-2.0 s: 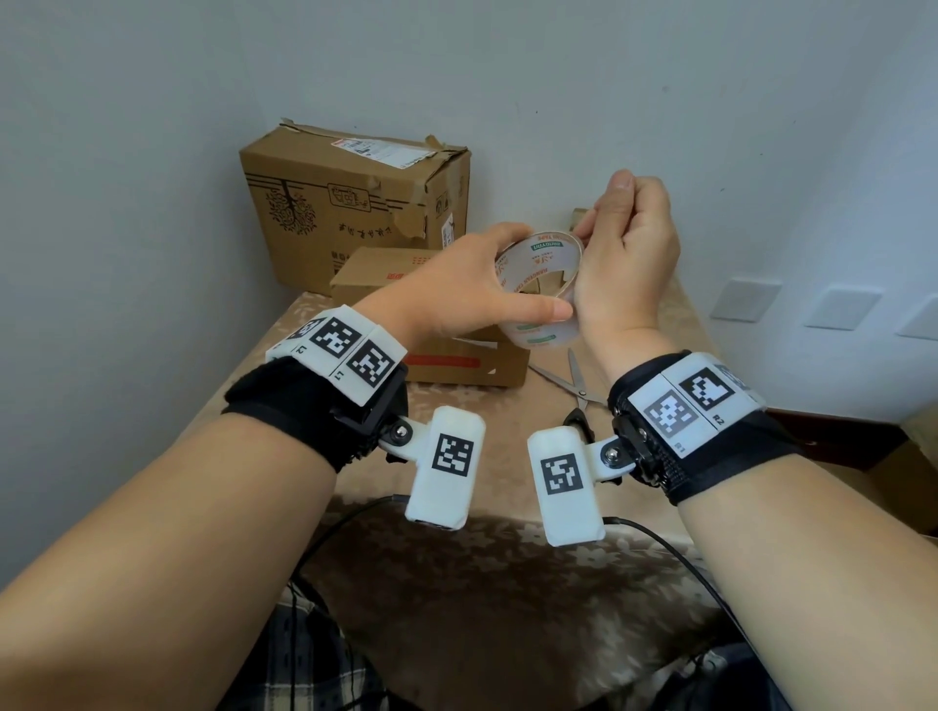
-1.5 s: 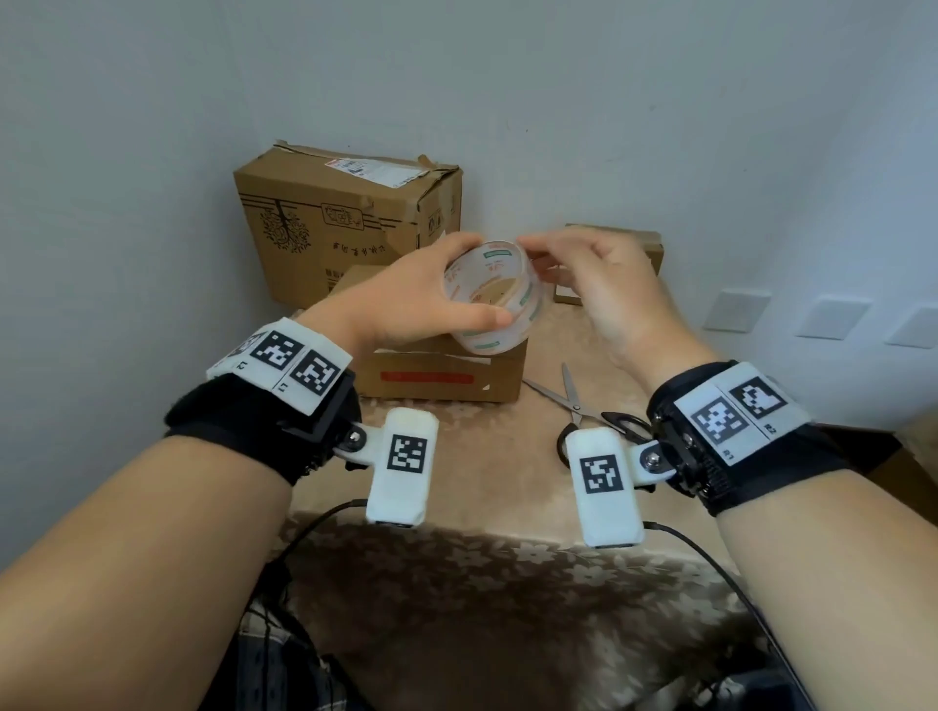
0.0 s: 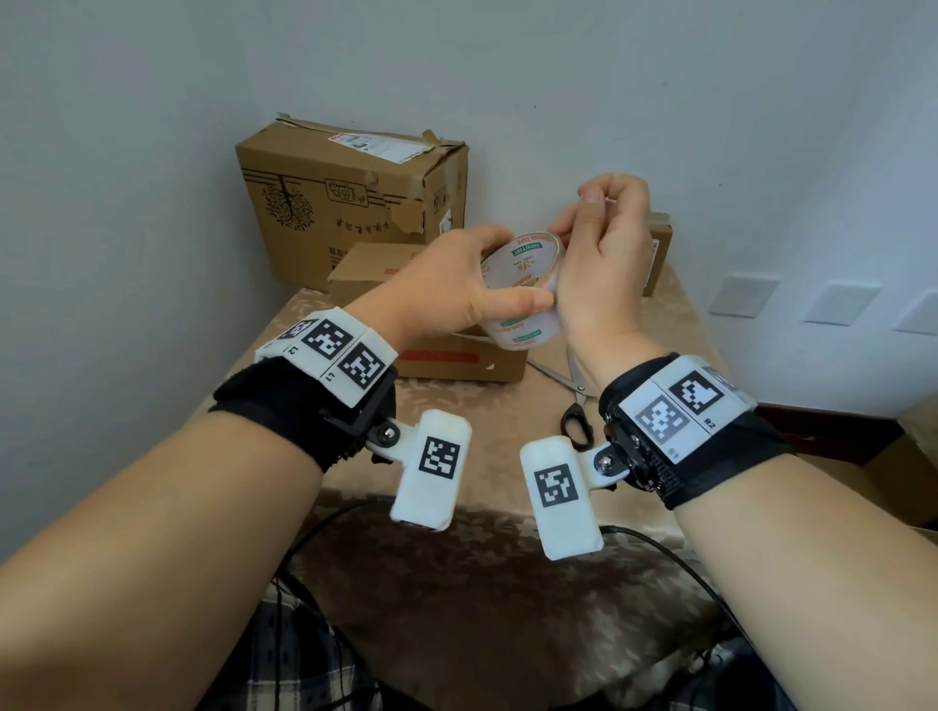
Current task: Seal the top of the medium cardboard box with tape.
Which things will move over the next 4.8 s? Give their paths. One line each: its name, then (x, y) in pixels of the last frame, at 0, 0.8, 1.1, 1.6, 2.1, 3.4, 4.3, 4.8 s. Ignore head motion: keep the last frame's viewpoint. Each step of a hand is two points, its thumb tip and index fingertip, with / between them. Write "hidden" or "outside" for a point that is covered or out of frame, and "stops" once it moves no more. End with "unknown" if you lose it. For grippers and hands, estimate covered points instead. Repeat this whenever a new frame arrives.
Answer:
roll of clear packing tape: (522, 290) (486, 293) (490, 301) (473, 296) (477, 292) (487, 286) (542, 341) (523, 334)
left hand: (560, 299)/(535, 258) (509, 298)/(505, 251) (505, 307)/(500, 258) (481, 300)/(480, 256) (492, 292)/(484, 251) (512, 265)/(489, 276) (548, 258)/(538, 236) (527, 225)/(529, 251)
right hand: (596, 191)/(583, 194) (520, 245)/(516, 238) (523, 243)/(519, 259) (517, 253)/(502, 253) (511, 246)/(501, 240) (526, 230)/(530, 233) (501, 219)/(506, 210) (515, 249)/(511, 273)

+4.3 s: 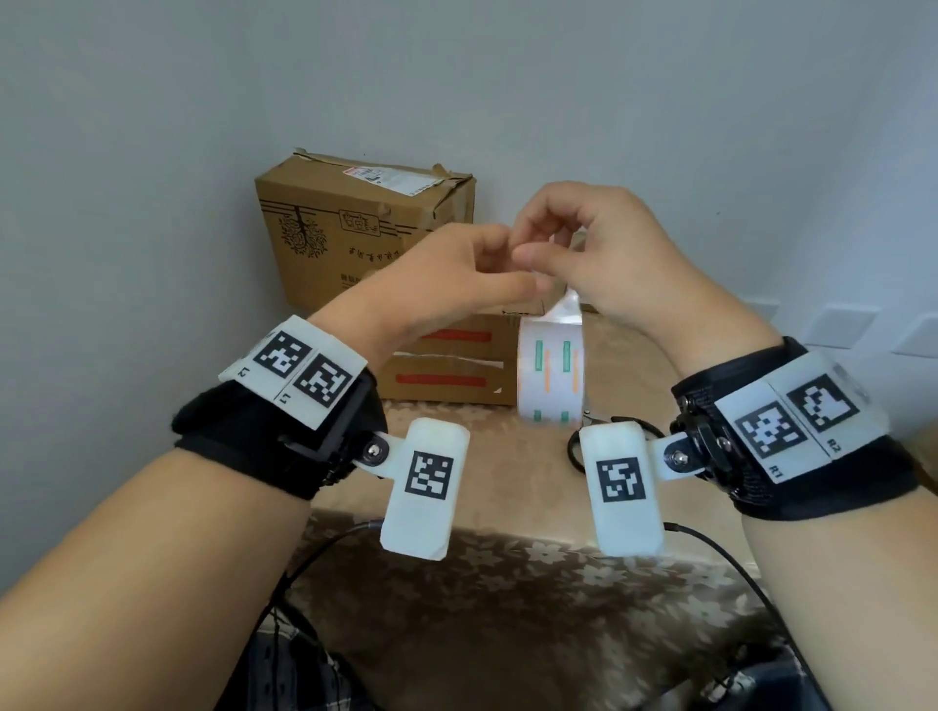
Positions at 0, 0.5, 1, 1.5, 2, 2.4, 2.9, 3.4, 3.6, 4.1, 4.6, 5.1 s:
roll of clear packing tape: (551, 369) (532, 361) (595, 340) (586, 316) (604, 321) (604, 340) (603, 344) (601, 358) (603, 371) (620, 410) (595, 411) (578, 412)
medium cardboard box with red print: (446, 343) (446, 343) (446, 343) (446, 343) (446, 343) (446, 343) (446, 343) (446, 343) (447, 343) (513, 341) (520, 330) (534, 325)
left hand: (556, 291)/(545, 269) (535, 259)/(537, 283) (521, 265)/(514, 274) (490, 286)/(487, 299) (484, 284)/(489, 290) (484, 297)/(474, 307) (486, 297)/(463, 315) (535, 330)/(524, 293) (522, 346)/(530, 304) (540, 350)/(570, 321) (558, 316)/(544, 312) (558, 334)/(548, 305)
right hand: (511, 254)/(517, 248) (523, 281)/(520, 303) (554, 271)/(566, 286) (525, 275)/(554, 286) (521, 277)/(561, 302) (519, 297)/(558, 317) (519, 305)/(561, 322) (521, 313)/(573, 328) (538, 312)/(553, 336) (579, 339)/(594, 371) (565, 341)/(569, 337) (580, 316)/(601, 305)

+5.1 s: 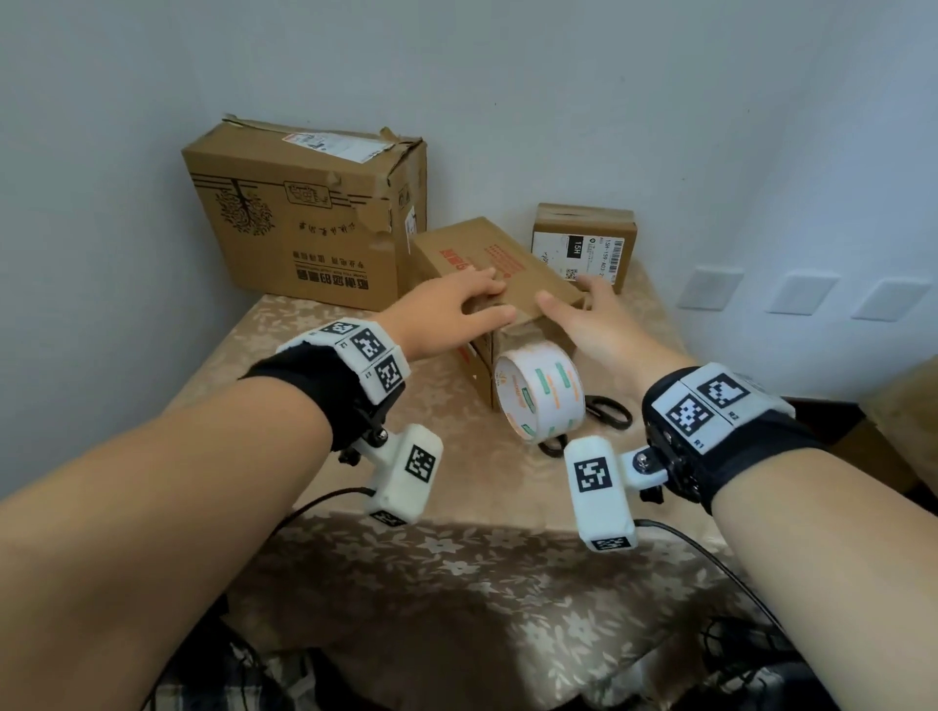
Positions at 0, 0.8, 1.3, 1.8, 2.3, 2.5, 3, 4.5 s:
roll of clear packing tape: (538, 391) (441, 391) (404, 374) (407, 394) (411, 388) (412, 388) (409, 399) (405, 381)
medium cardboard box with red print: (494, 302) (474, 313) (469, 307) stops
left hand: (513, 311)/(504, 280) (449, 321)/(440, 306) (411, 322)/(412, 343) (416, 338)/(402, 359) (413, 346)/(408, 360) (414, 340)/(407, 355) (416, 331)/(407, 340) (412, 267)/(399, 259)
right hand: (536, 291)/(560, 279) (452, 322)/(430, 293) (410, 299)/(430, 317) (415, 317)/(436, 314) (421, 324)/(433, 288) (420, 321)/(430, 275) (428, 318)/(461, 265) (451, 292)/(474, 251)

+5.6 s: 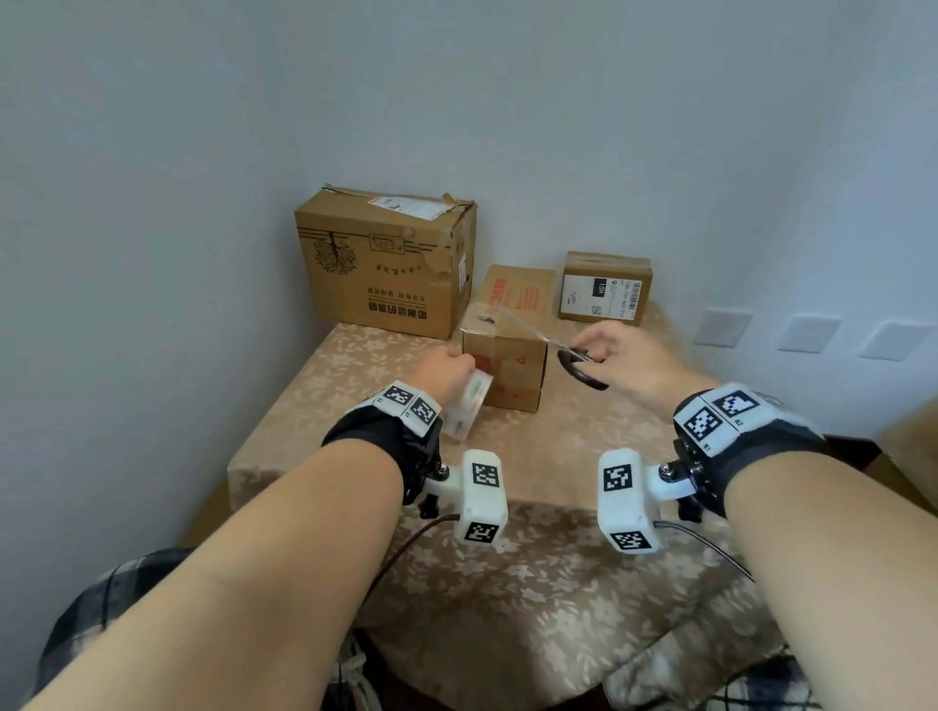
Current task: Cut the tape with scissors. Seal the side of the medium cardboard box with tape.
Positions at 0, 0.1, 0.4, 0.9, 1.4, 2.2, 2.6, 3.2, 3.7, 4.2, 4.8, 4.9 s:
roll of clear packing tape: (466, 403) (464, 405) (461, 402) (462, 409) (454, 411) (446, 422) (450, 421) (425, 423) (412, 394) (431, 377) (449, 386) (459, 389)
medium cardboard box with red print: (509, 336) (509, 336) (509, 336) (509, 336) (509, 336) (509, 336) (509, 336) (509, 336) (503, 340) (525, 331) (532, 330) (532, 329)
black-handled scissors: (557, 346) (541, 360) (552, 377) (538, 383) (519, 388) (516, 388) (501, 382) (513, 406) (511, 437) stops
left hand: (470, 365)/(475, 374) (471, 362)/(476, 371) (454, 362)/(455, 369) (461, 368)/(456, 375) (457, 371)/(458, 379) (448, 376)/(445, 386) (454, 371)/(453, 372) (440, 377)/(433, 382) (423, 345)/(425, 355) (453, 342)/(450, 349) (480, 361)/(472, 363) (494, 365)/(486, 369)
right hand: (567, 370)/(565, 348) (545, 387)/(552, 365) (547, 388)/(585, 400) (530, 396)/(563, 413) (516, 399)/(529, 411) (515, 401)/(521, 402) (489, 394)/(511, 402) (508, 425)/(525, 409) (459, 329)/(473, 310) (509, 371)/(500, 304) (495, 356)/(519, 304) (502, 344)/(530, 303)

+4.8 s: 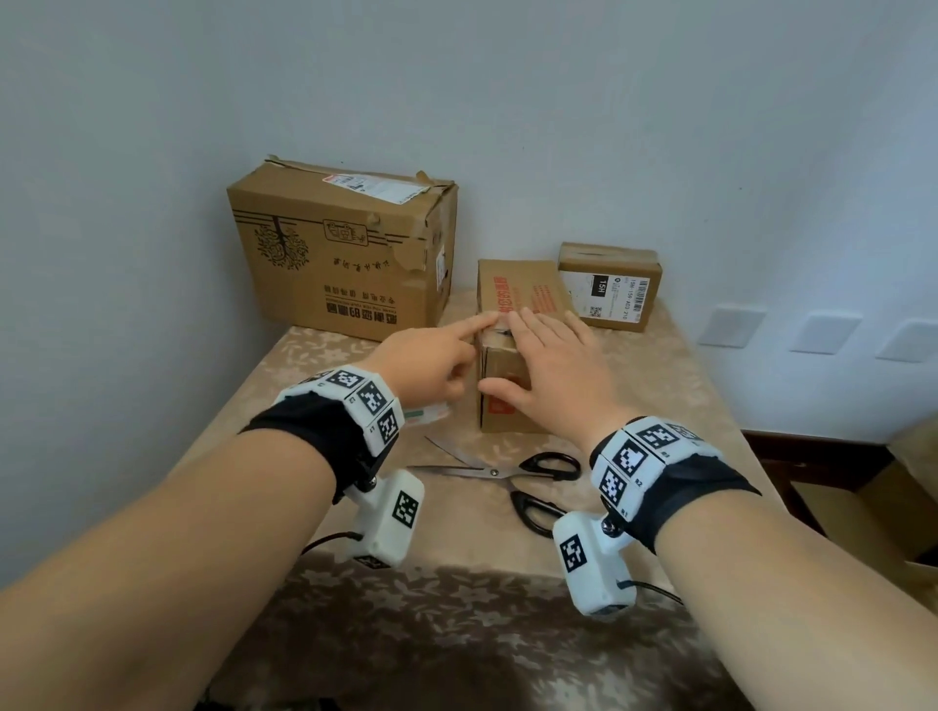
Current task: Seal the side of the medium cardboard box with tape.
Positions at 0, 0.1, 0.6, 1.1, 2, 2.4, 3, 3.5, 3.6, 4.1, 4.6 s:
roll of clear packing tape: (422, 410) (435, 415) (441, 389) (477, 408) (529, 384) (528, 359) (518, 387) (533, 389) (535, 388) (532, 399) (530, 399)
medium cardboard box with red print: (525, 342) (525, 340) (534, 346) (539, 343) (505, 346) stops
left hand: (461, 380)/(451, 384) (478, 386)/(468, 392) (477, 360)/(464, 364) (510, 362)/(500, 371) (550, 325)/(553, 333) (550, 297)/(525, 270) (548, 335)/(540, 371) (548, 319)/(539, 361) (548, 317)/(541, 355) (553, 336)/(561, 322) (552, 335)/(560, 322)
right hand: (480, 377)/(509, 308) (489, 363)/(522, 306) (535, 356)/(532, 309) (590, 348)/(573, 298) (545, 333)/(546, 339) (555, 300)/(559, 316) (555, 285)/(569, 310) (561, 297)/(585, 306) (564, 301)/(585, 311) (552, 305)/(544, 274) (561, 320)/(545, 294)

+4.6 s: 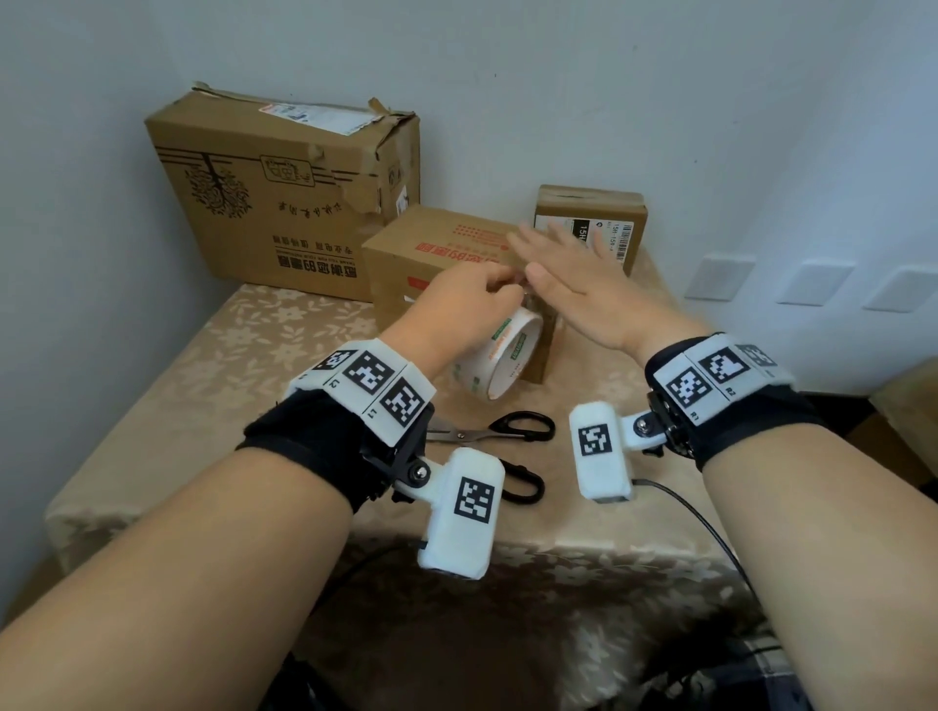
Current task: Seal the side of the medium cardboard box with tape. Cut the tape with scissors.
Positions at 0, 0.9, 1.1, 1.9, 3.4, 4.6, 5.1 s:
roll of clear packing tape: (498, 353) (479, 337) (479, 335) (470, 349) (484, 357) (465, 351) (465, 356)
medium cardboard box with red print: (463, 290) (506, 284) (523, 284) (526, 285) stops
black-handled scissors: (471, 437) (471, 437) (471, 437) (471, 437) (469, 447) (580, 356) (538, 346)
left hand: (520, 280)/(531, 267) (504, 281)/(522, 261) (501, 285)/(524, 264) (499, 285)/(483, 306) (500, 338)/(485, 300) (464, 288)/(473, 297) (479, 299)/(475, 310)
right hand: (531, 264)/(515, 236) (568, 268)/(570, 236) (522, 289)/(510, 263) (523, 278)/(519, 253) (508, 429)/(526, 411) (569, 379)/(597, 390) (512, 351)/(546, 382)

